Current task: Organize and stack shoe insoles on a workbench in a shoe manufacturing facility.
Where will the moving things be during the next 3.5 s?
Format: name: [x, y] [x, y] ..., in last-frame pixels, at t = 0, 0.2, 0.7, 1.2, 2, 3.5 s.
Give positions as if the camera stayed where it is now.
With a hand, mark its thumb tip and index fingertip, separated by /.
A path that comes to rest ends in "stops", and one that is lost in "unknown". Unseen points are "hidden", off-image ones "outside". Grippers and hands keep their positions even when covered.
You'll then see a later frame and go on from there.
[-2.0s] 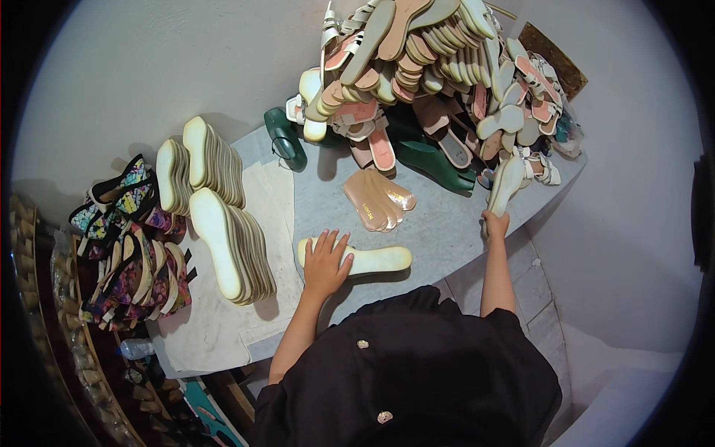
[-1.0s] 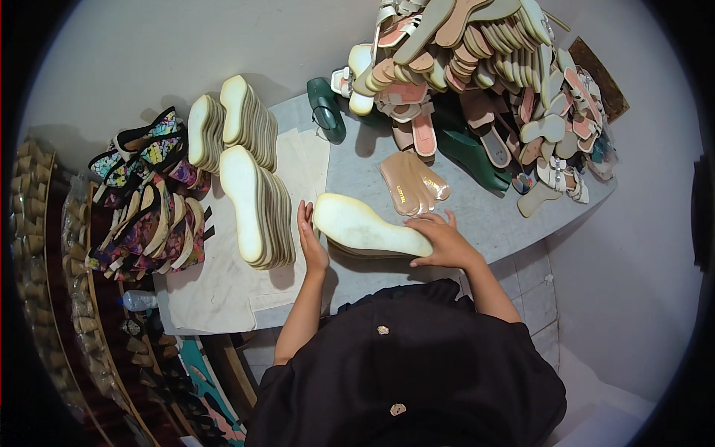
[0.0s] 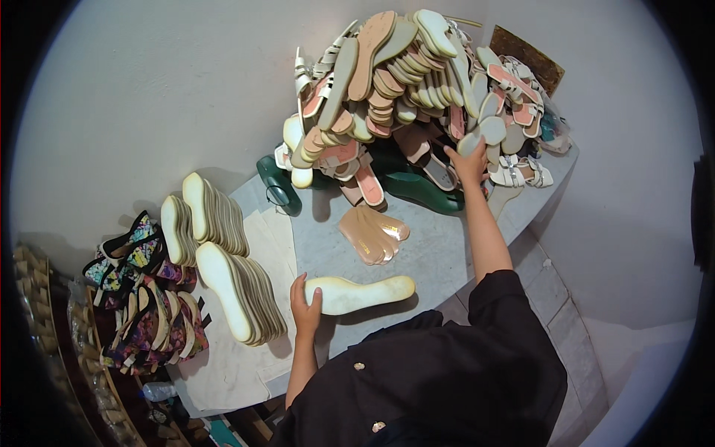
white insole: [480, 135] [489, 142] [388, 195] [341, 290] [346, 296] [369, 292]
white insole with grey underside: hidden hidden hidden [468, 133] [468, 133] [505, 109]
left hand: [317, 291]/[306, 276] [312, 292]/[299, 277] [285, 287]/[283, 273] [289, 292]/[292, 277] [307, 307]/[300, 290] [367, 281]/[356, 264]
right hand: [451, 151]/[478, 142] [473, 153]/[483, 144] [444, 251]/[440, 233] [405, 300]/[392, 290] [394, 303]/[387, 275] [469, 133]/[480, 130]

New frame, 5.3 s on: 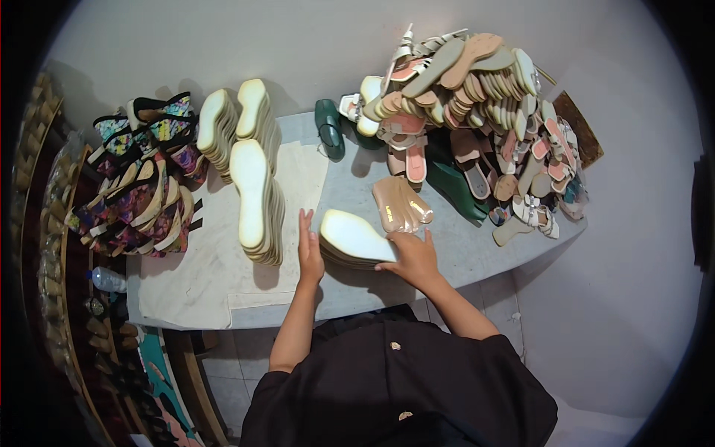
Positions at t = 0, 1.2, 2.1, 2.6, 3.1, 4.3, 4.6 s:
white insole with grey underside: [363, 239] [388, 250] hidden hidden hidden hidden hidden
grey-beige insole: [530, 171] [526, 172] [376, 243] [372, 251] [372, 251] hidden hidden
cream insole with tan underside: hidden [517, 184] [517, 184] [517, 184] [513, 187] [352, 223] [364, 245]
left hand: [319, 233]/[310, 212] [375, 235]/[369, 213] unknown
right hand: [379, 271]/[391, 238] [509, 186]/[509, 189] [406, 276]/[403, 242] [435, 229]/[441, 207] [498, 199]/[499, 174] [404, 266]/[402, 232] [408, 275]/[403, 245]

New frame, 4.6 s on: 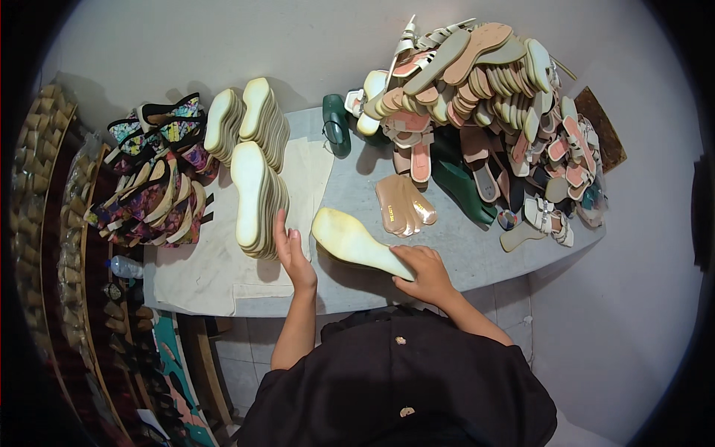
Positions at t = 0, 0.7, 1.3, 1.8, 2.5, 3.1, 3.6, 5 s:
grey insole: [520, 235] [520, 235] [525, 237] [528, 240] [392, 230] [360, 245] stops
dark beige insole: [556, 189] [556, 189] [556, 189] [556, 189] [556, 189] [556, 189] [556, 189] [470, 211]
left hand: [293, 233]/[279, 214] [369, 242]/[364, 218] [392, 234]/[390, 210] [366, 239]/[364, 220] [309, 221]/[300, 199] [319, 230]/[315, 212] [358, 231]/[339, 204] [468, 253]/[458, 233]
right hand: [399, 280]/[396, 249] [488, 241]/[487, 223] [505, 246]/[500, 237] [507, 246]/[524, 238] [425, 282]/[417, 242] [403, 283]/[386, 254] [493, 237]/[500, 213] [482, 242]/[496, 185]

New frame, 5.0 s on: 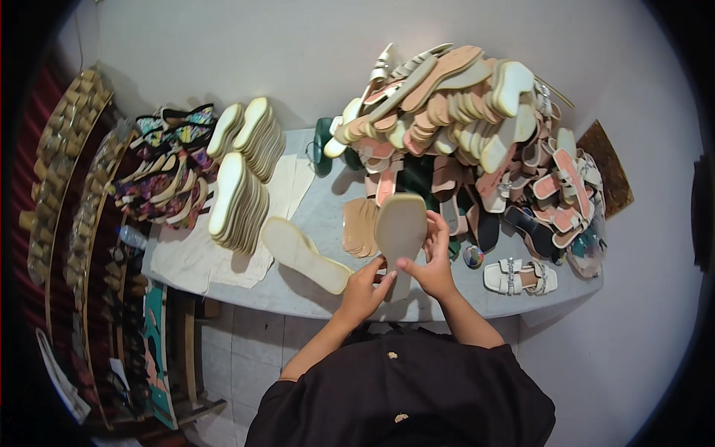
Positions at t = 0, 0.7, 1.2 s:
dark beige insole: [400, 237] [362, 281] [362, 281]
left hand: [397, 280]/[390, 258] [291, 270]/[296, 269] [292, 264]/[321, 253]
right hand: [395, 268]/[429, 213] [329, 237]/[340, 229] [321, 249]/[321, 264]

